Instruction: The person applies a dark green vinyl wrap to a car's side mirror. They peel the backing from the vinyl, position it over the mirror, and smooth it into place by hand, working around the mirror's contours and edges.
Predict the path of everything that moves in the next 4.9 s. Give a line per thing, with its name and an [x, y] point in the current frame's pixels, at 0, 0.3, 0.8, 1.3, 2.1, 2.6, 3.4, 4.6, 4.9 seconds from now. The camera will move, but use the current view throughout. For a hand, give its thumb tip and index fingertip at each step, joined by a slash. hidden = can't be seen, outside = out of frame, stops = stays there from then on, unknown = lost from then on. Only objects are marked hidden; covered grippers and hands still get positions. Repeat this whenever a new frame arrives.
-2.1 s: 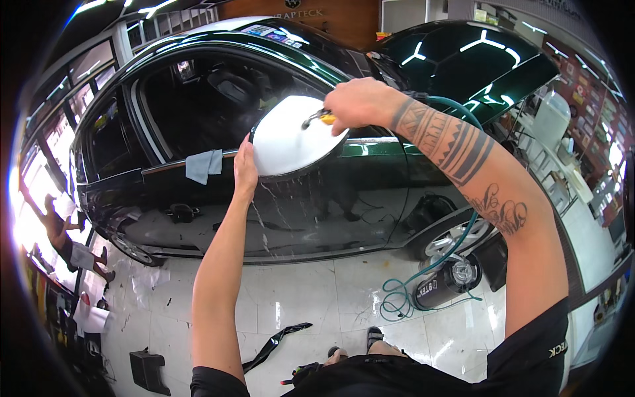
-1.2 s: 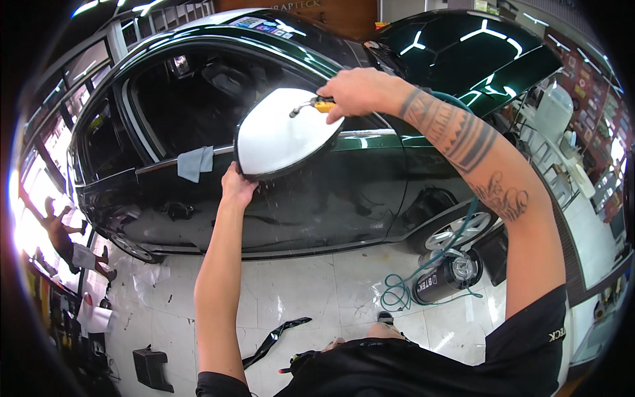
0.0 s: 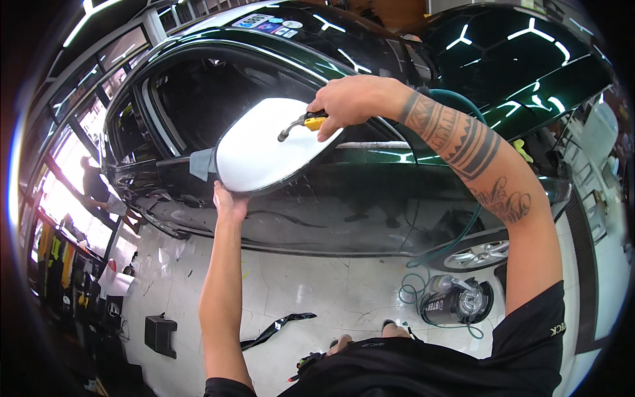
spray wand with yellow trigger: [314, 121] [272, 160] [317, 85] [439, 158] [470, 304] [476, 305] stops
dark vinyl wrap sheet: hidden hidden hidden hidden hidden [549, 92] [427, 376] outside outside
left hand: [217, 180]/[231, 170] [230, 182]/[251, 184] [208, 225]/[219, 225] [217, 356]/[211, 359] [517, 112]/[510, 79] [517, 121]/[522, 111] [385, 350]/[378, 311] outside/[351, 395] [376, 378]/[374, 375]
right hand: [322, 144]/[316, 112] [281, 186]/[276, 149] [320, 103]/[332, 82] [434, 181]/[434, 144] [463, 309]/[480, 306] [502, 281]/[507, 279] [434, 374]/[438, 366] outside/[358, 396] [385, 380]/[386, 374]

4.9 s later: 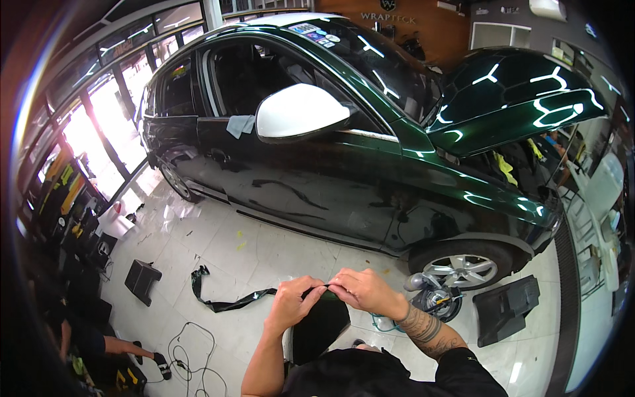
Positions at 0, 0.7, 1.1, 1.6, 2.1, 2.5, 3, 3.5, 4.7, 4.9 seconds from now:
dark vinyl wrap sheet: [319, 326] [310, 300] [272, 278] [241, 278] [230, 279] stops
left hand: [323, 289]/[322, 287] [315, 270]/[314, 268] [282, 256]/[281, 251] [259, 258]/[257, 252] [249, 261]/[248, 256] [247, 261]/[246, 256] [247, 260]/[245, 253] [249, 256]/[247, 250] [248, 263]/[244, 256] [248, 262]/[243, 255]
right hand: [331, 292]/[332, 285] [321, 267]/[325, 264] [291, 255]/[290, 258] [266, 255]/[264, 257] [254, 256]/[253, 261] [252, 258]/[251, 261] stops

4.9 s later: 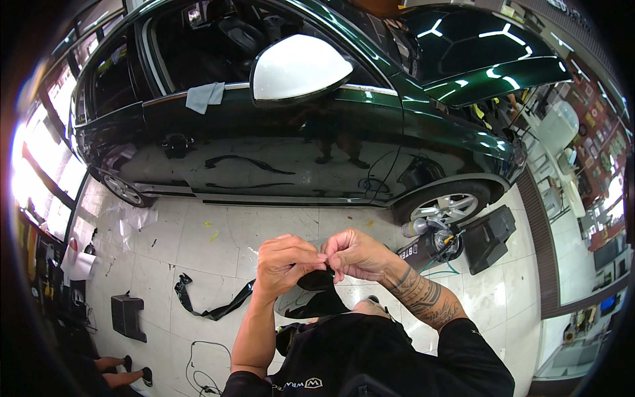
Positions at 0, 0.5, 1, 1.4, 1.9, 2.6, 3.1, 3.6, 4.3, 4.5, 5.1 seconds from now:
dark vinyl wrap sheet: [313, 295] [309, 292] [313, 270] [313, 277] [322, 278] [324, 272] [322, 278] [317, 285] [314, 287] [320, 286] [329, 265]
left hand: [325, 266]/[320, 261] [320, 257]/[321, 252] [312, 250]/[316, 248] [313, 246]/[313, 245] [318, 246]/[311, 242] [317, 244]/[316, 239] [315, 239]/[309, 234] [317, 236]/[313, 234] [313, 243]/[322, 228] [321, 247]/[325, 229] [327, 240]/[319, 231]
right hand: [330, 259]/[327, 260] [329, 253]/[327, 255] [323, 243]/[321, 251] [320, 241]/[315, 246] [321, 247]/[316, 244] [323, 240]/[317, 240] [317, 236]/[312, 232] [325, 236]/[322, 230] [327, 230]/[328, 226] [331, 222]/[332, 218] [352, 223]/[342, 218]

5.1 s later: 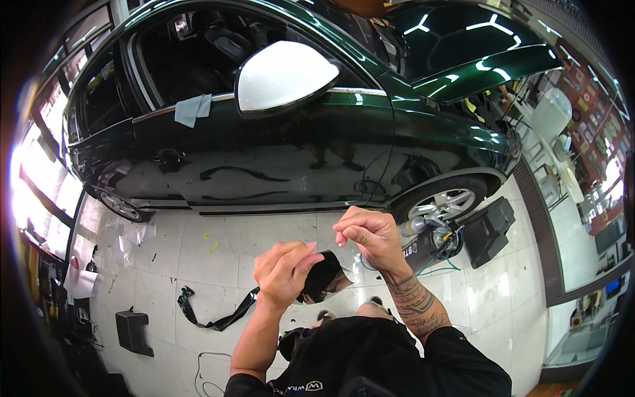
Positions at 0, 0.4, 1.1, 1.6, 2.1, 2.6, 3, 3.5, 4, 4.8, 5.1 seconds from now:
dark vinyl wrap sheet: [323, 277] [317, 273] [317, 273] [321, 287] [319, 294] [321, 282] [350, 283] [408, 258] [440, 247] stops
left hand: [320, 251]/[311, 244] [315, 244]/[306, 235] [309, 241]/[299, 229] [317, 247]/[307, 234] [315, 251]/[309, 240] [314, 253]/[316, 249] [340, 247]/[343, 238] [392, 228]/[401, 218] [423, 213]/[430, 206] [426, 209]/[435, 198] [426, 212]/[433, 202]
right hand: [344, 234]/[334, 229] [358, 235]/[359, 233] [365, 296]/[354, 297] [322, 251]/[317, 242] [324, 253]/[316, 254] [325, 255]/[318, 256] [349, 246]/[341, 252] [402, 226]/[390, 232] [432, 209]/[421, 214] [438, 209]/[429, 215] [436, 211]/[427, 217]

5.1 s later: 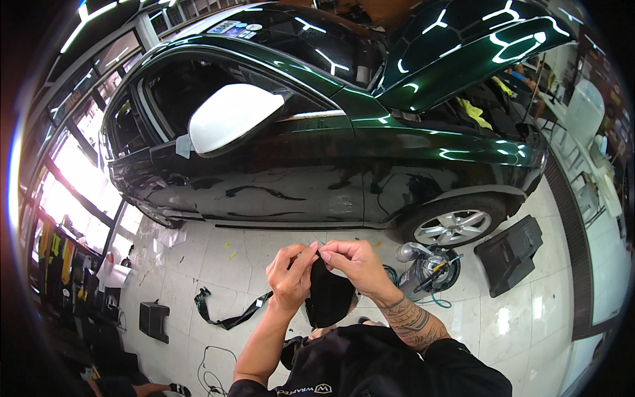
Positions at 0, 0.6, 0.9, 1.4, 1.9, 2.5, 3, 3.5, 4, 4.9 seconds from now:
dark vinyl wrap sheet: [329, 294] [296, 301] [263, 303] [228, 315] [216, 317] [213, 317] [220, 314] [215, 302] [201, 302] [204, 304]
left hand: [313, 253]/[315, 245] [287, 259]/[284, 256] [256, 263]/[253, 260] [224, 281]/[218, 280] [218, 288]/[210, 287] [215, 288]/[204, 282] [197, 268]/[195, 266] [173, 254]/[171, 250] [187, 263]/[181, 257] [190, 266]/[186, 263]
right hand: [321, 254]/[316, 258] [294, 258]/[290, 261] [265, 263]/[263, 264] [228, 272]/[228, 278] [218, 278]/[218, 285] [217, 278]/[215, 283] [201, 262]/[198, 265] [176, 248]/[178, 256] [190, 257]/[192, 262] [196, 264]/[194, 262]

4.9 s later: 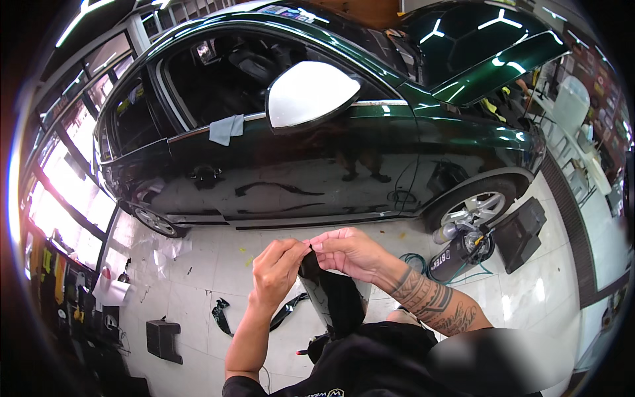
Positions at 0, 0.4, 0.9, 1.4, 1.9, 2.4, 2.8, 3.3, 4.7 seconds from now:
spray wand with yellow trigger: [479, 240] [479, 240] [479, 240] [479, 240] [479, 240] [479, 240] [479, 240] [477, 241] [540, 179]
dark vinyl wrap sheet: [334, 293] [336, 291] [332, 303] [332, 317] [206, 274] [248, 237] [212, 276] [238, 298] [349, 166]
white backing paper: hidden hidden [300, 260] [309, 260] [291, 285] [412, 288] [517, 284] [448, 301] [448, 301]
left hand: [304, 248]/[305, 243] [307, 249]/[304, 244] [297, 255]/[286, 252] [299, 245]/[296, 245] [138, 231]/[143, 217] [126, 142]/[127, 141] [138, 159]/[135, 159] [127, 195]/[122, 192] [344, 69]/[315, 72]
right hand: [316, 243]/[307, 243] [315, 243]/[309, 243] [311, 246]/[307, 253] [310, 236]/[303, 256] [390, 263]/[390, 275] [477, 290]/[480, 292] [517, 294]/[520, 290] [466, 247]/[466, 249] [515, 214]/[513, 177]

